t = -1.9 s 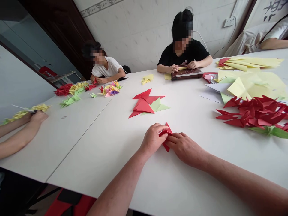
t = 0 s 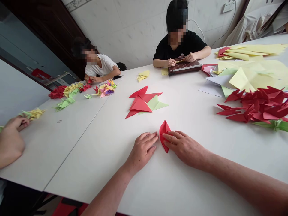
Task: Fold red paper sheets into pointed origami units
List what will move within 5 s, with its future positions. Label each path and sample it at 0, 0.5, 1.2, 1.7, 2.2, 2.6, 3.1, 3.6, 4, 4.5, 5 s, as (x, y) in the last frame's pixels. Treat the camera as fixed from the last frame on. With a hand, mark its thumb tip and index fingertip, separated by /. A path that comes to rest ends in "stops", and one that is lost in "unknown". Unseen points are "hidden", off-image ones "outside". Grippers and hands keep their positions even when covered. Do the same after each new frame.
left hand: (154, 146)/(160, 136) (160, 150)/(164, 139) (160, 147)/(164, 139) (162, 135)/(162, 135) (163, 133)/(159, 135) (163, 130)/(159, 133) (161, 126)/(165, 125) (162, 123)/(165, 124) (162, 122)/(165, 124) (164, 125)/(166, 123) (164, 124)/(164, 123)

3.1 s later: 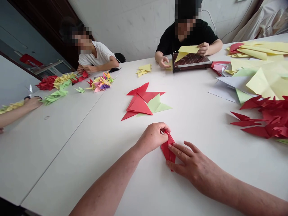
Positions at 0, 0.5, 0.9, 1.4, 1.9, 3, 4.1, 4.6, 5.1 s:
left hand: (164, 136)/(169, 135) (165, 131)/(169, 133) (166, 130)/(169, 132) (167, 134)/(169, 131) (167, 133)/(168, 131) (169, 132)/(168, 132) (166, 131)/(168, 127) (167, 143)/(169, 129) (168, 158)/(169, 134)
right hand: (181, 166)/(168, 161) (180, 166)/(168, 162) (181, 165)/(167, 161) (181, 165)/(167, 161) (180, 166)/(167, 161) (181, 167)/(166, 160) (179, 162)/(168, 163) (178, 162)/(167, 163) (180, 178)/(162, 160)

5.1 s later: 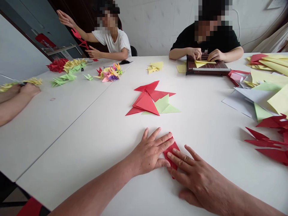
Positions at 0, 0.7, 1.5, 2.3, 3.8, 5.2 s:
red folded origami paper: (171, 154) (172, 153) (176, 163) (181, 147) (179, 141) (184, 143)
left hand: (172, 166)/(175, 140) (166, 148)/(175, 140) (185, 179)/(187, 152) (173, 149)/(175, 148) (174, 142)/(173, 147) (167, 152)/(176, 152)
right hand: (181, 190)/(165, 167) outside/(168, 179) (187, 200)/(180, 187) (197, 156)/(196, 164) (186, 144)/(187, 151) (207, 162)/(194, 151)

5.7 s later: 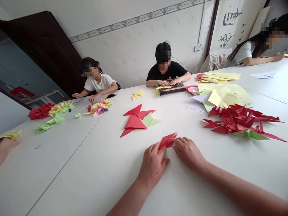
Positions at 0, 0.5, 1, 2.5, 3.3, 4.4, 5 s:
left hand: (165, 159)/(168, 150) (165, 148)/(169, 144) (169, 145)/(170, 145) (168, 144)/(169, 144) (168, 145)/(168, 144) (165, 142)/(167, 146) (164, 143)/(166, 146)
right hand: (177, 145)/(172, 143) (173, 142)/(167, 142) (175, 143)/(174, 144) (174, 142)/(172, 145) stops

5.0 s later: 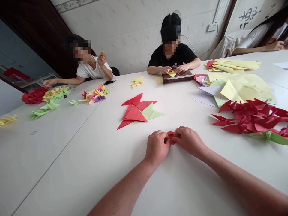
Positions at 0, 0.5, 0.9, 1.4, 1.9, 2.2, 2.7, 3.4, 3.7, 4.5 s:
red folded origami paper: (171, 137) (170, 136) (170, 136) (172, 138) (175, 139) (172, 140) (174, 130) (176, 132) (177, 132) (180, 135)
left hand: (166, 140)/(168, 144) (163, 144)/(168, 145) (164, 146)/(170, 143) (166, 132)/(166, 134) (168, 137)/(169, 135) (167, 139)/(169, 137) (173, 131)/(173, 130) (176, 135)/(173, 128) (174, 132)/(172, 119) (174, 138)/(177, 144)
right hand: (177, 138)/(179, 141) (181, 137)/(180, 140) (177, 143)/(173, 145) (177, 144)/(172, 144) (180, 143)/(175, 145) (180, 143)/(173, 144) (181, 130)/(178, 128) (180, 135)/(185, 140) (182, 132)/(183, 137) (186, 140)/(183, 142)

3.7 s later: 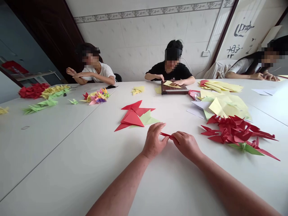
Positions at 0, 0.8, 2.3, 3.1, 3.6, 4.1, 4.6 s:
red folded origami paper: (170, 137) (173, 140) (172, 139) (176, 142) (174, 141) (171, 141) (171, 142)
left hand: (167, 137)/(166, 125) (167, 143)/(169, 148) (168, 141)/(170, 141) (165, 142)/(169, 145) (165, 147)/(169, 147) (166, 148)/(172, 143) (171, 144)/(170, 145)
right hand: (174, 137)/(175, 143) (177, 145)/(175, 148) (178, 142)/(179, 145) (186, 143)/(184, 145) (178, 147)/(176, 150) (174, 143)/(171, 143) (175, 140)/(173, 145)

